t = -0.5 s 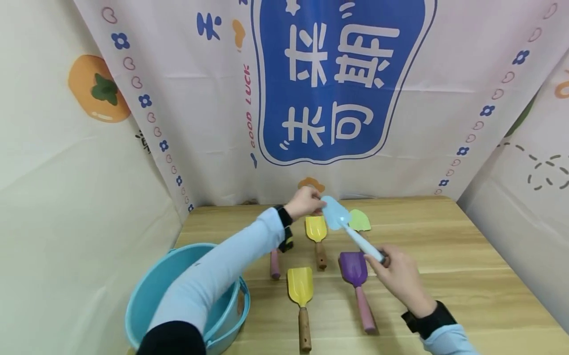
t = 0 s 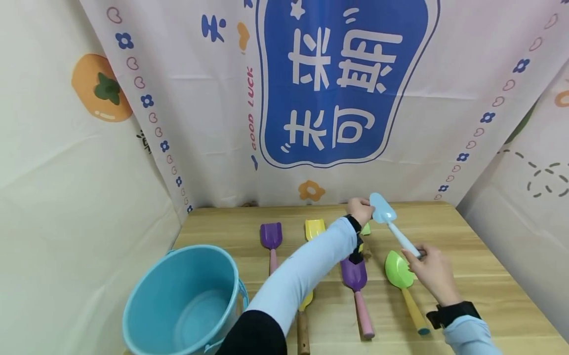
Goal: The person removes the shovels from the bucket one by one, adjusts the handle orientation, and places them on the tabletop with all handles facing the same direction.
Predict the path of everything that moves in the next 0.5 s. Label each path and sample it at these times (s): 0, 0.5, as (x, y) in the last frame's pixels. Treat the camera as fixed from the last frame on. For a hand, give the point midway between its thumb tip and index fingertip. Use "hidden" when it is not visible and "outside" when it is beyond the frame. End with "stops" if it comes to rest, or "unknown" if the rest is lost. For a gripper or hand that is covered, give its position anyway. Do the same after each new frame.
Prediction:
light blue toy shovel: (391, 223) (409, 228)
left hand: (365, 208) (382, 217)
right hand: (398, 249) (412, 252)

